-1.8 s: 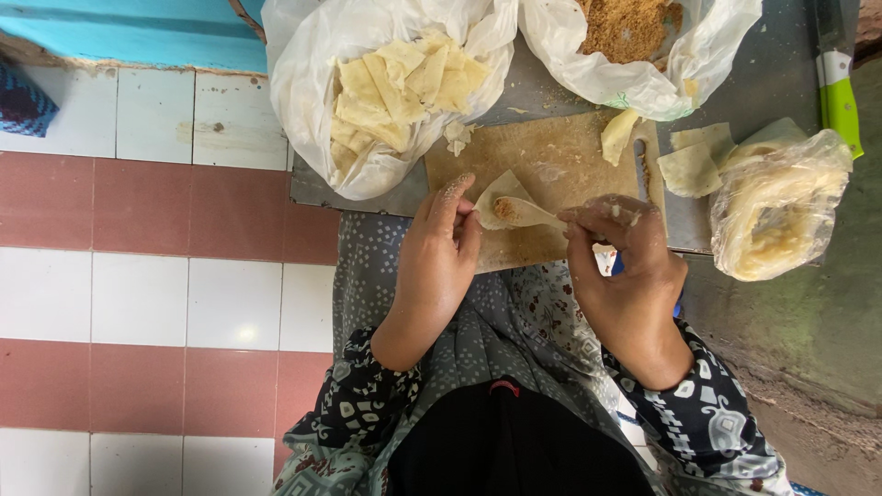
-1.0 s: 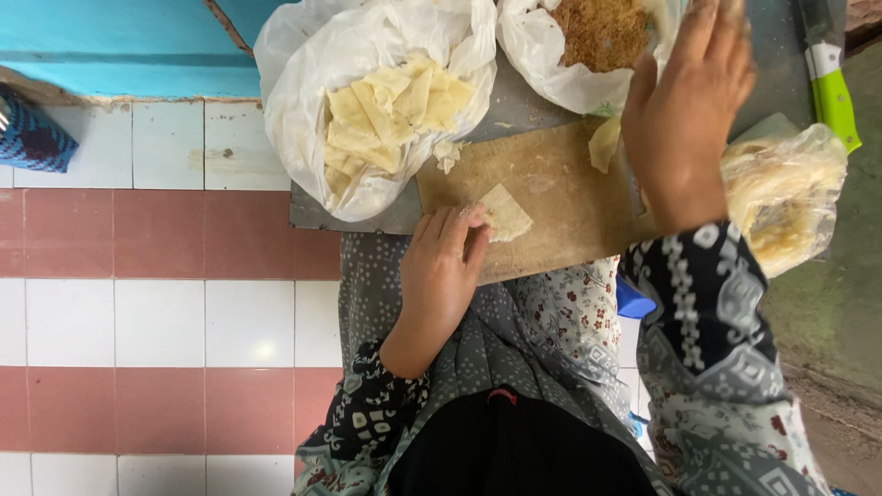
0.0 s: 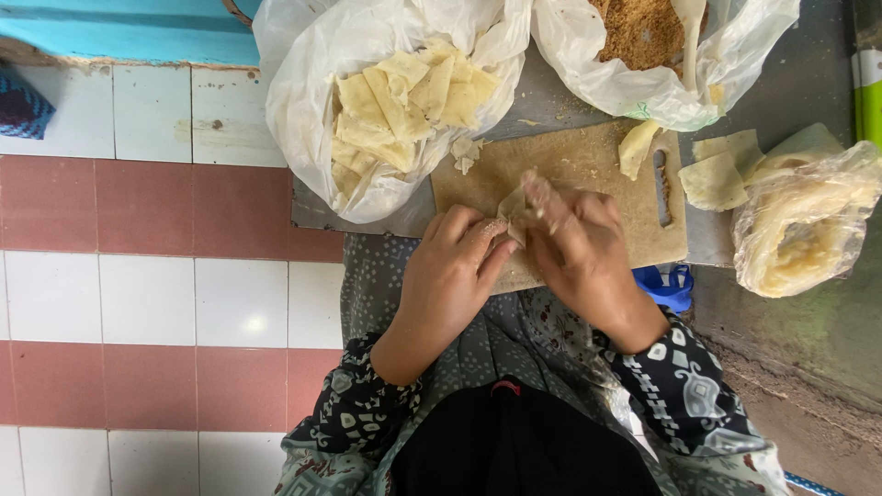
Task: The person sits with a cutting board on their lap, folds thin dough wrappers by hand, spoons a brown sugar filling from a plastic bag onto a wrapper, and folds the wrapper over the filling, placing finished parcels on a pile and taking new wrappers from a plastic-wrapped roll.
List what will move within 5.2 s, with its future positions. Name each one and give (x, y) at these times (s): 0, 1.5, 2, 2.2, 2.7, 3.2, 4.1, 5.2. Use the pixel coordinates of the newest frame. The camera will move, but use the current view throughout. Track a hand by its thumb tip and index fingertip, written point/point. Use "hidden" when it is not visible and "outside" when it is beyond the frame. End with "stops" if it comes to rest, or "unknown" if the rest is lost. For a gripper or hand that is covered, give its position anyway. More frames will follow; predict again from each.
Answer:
left hand: (508, 245)/(500, 228) (493, 238)/(493, 221) (494, 210)/(486, 203) (493, 227)/(491, 212) (478, 225)/(483, 210) (491, 224)/(496, 195) (460, 205)/(446, 149) (286, 69)/(264, 50)
right hand: (526, 234)/(530, 177) (520, 239)/(536, 204) (521, 219)/(541, 178) (519, 232)/(535, 196) (513, 227)/(523, 184) (512, 226)/(522, 180) (520, 215)/(536, 163) unknown

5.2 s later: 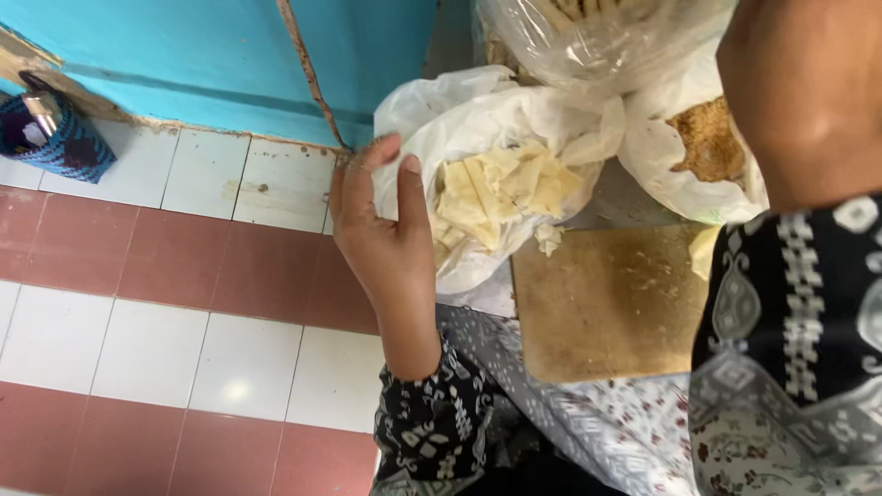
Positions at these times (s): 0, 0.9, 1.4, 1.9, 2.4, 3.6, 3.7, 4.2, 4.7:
ragged-edged dough wrapper: hidden (549, 241) (592, 267) (540, 257) (603, 275) (629, 295) (637, 293) (644, 289) (609, 296)
rounded thin dough wrapper: hidden hidden hidden hidden hidden hidden (588, 277) (523, 241) (510, 236)
left hand: (409, 160)/(392, 143) (522, 218)/(565, 190) (573, 254)/(604, 220) (489, 245)/(533, 192) (607, 293)/(581, 222) (599, 300)/(600, 286) (569, 279)/(571, 265) (512, 248)/(501, 220) (585, 298)/(572, 286)

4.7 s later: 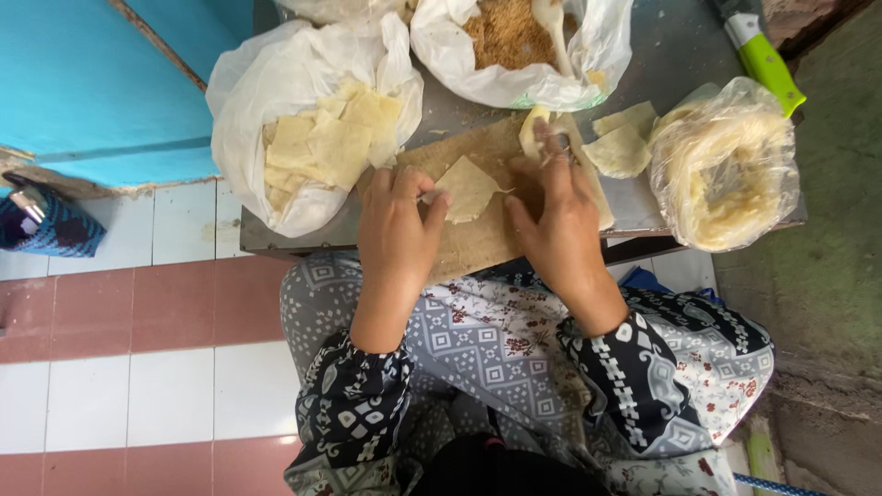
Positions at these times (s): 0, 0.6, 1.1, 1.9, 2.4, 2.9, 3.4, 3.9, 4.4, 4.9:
pale plastic spoon: (554, 28) (554, 28) (554, 28) (554, 28) (554, 28) (554, 28) (563, 20) (576, 30) (569, 45) (570, 92)
ragged-edged dough wrapper: (466, 189) (453, 211) (455, 217) (472, 197) (469, 192) stops
left hand: (445, 197)/(426, 188) (425, 214)/(428, 182) (445, 196)/(437, 189) (456, 209)/(440, 172) (447, 213)/(424, 180) (437, 200)/(425, 200) (438, 211)/(429, 190) (443, 212)/(428, 177) (442, 211)/(425, 175) (439, 209)/(423, 168)
right hand: (512, 199)/(532, 133) (654, 216)/(657, 198) (740, 199)/(720, 170) (563, 207)/(542, 200) (524, 189)/(471, 145) (556, 167)/(519, 132) (581, 57)/(589, 17) (617, 21)/(606, 26) (622, 32)/(611, 35) (647, 87)/(636, 87)

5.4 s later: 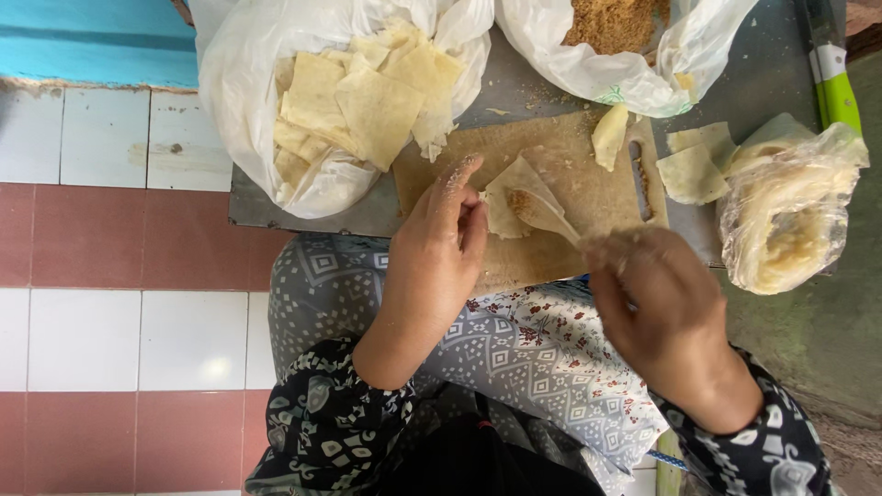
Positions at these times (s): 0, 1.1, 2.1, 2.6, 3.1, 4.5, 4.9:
pale plastic spoon: (544, 216) (642, 40) (538, 231) (610, 55) stops
left hand: (481, 209)/(472, 158) (478, 216)/(466, 166) (490, 212)/(484, 152) (498, 218)/(501, 191) (488, 233)/(499, 209) (496, 201)/(489, 188) (493, 221)/(490, 202)
right hand: (595, 258)/(595, 248) (709, 43)/(699, 41) (569, 311)/(563, 288) (632, 112)/(674, 61) (542, 210)/(549, 204) (520, 208)/(528, 203) (515, 221)/(518, 207)

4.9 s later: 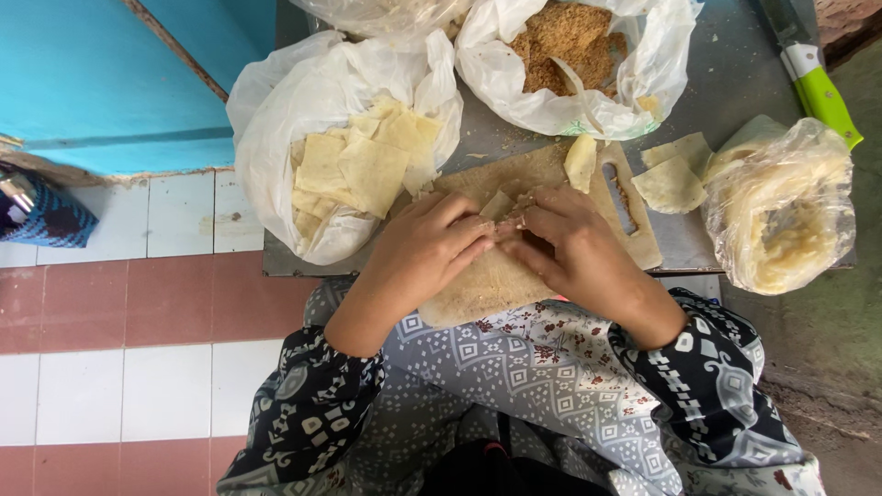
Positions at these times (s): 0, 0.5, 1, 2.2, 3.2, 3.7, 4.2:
rounded thin dough wrapper: (373, 174) (373, 174) (373, 174) (373, 174) (373, 174) (407, 158) (444, 141)
left hand: (488, 245)/(483, 228) (486, 227)/(484, 218) (491, 233)/(478, 219) (486, 220)/(485, 205) (109, 104)/(74, 57) (123, 96)/(117, 79) (379, 138)/(396, 142)
right hand: (510, 243)/(510, 229) (510, 230)/(513, 219) (501, 240)/(506, 210) (508, 221)/(508, 179) (505, 39)/outside (357, 129)/(338, 71) (474, 110)/(464, 48)

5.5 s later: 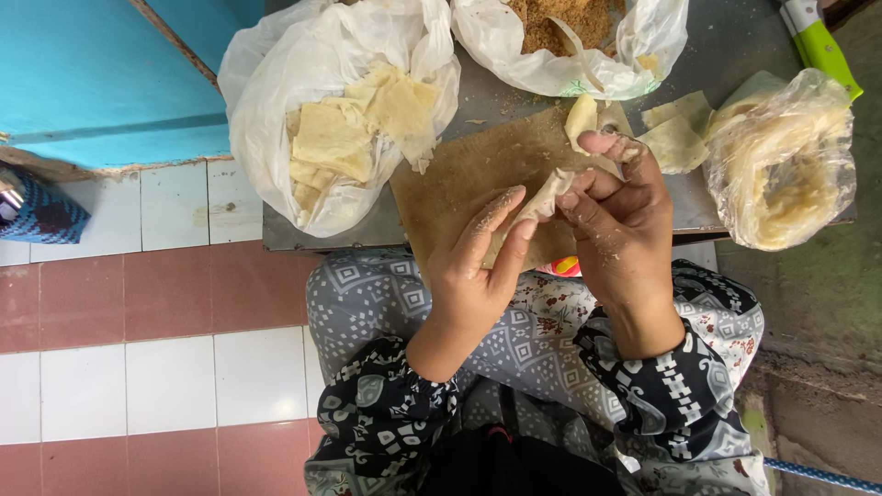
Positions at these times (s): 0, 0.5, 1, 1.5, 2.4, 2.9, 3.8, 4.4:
rounded thin dough wrapper: (543, 201) (514, 213) (461, 179) (447, 197) (479, 225) stops
creased thin dough wrapper: hidden hidden (547, 182) (534, 126) (515, 176) stops
curled yellowish dough wrapper: (582, 120) (582, 120) (582, 120) (582, 120) (582, 120) (570, 170) (494, 317) (444, 283)
left hand: (524, 221)/(516, 191) (493, 209)/(500, 205) (416, 193)/(433, 183) (450, 199)/(436, 178) (461, 233)/(449, 199) (495, 224)/(473, 172) (487, 334)/(490, 309) (435, 294)/(442, 281)
right hand: (564, 195)/(586, 140) (553, 206)/(573, 151) (592, 186)/(602, 177) (532, 192)/(547, 116) (543, 209)/(542, 192) (605, 160)/(595, 164) (517, 324)/(505, 292) (529, 232)/(525, 217)

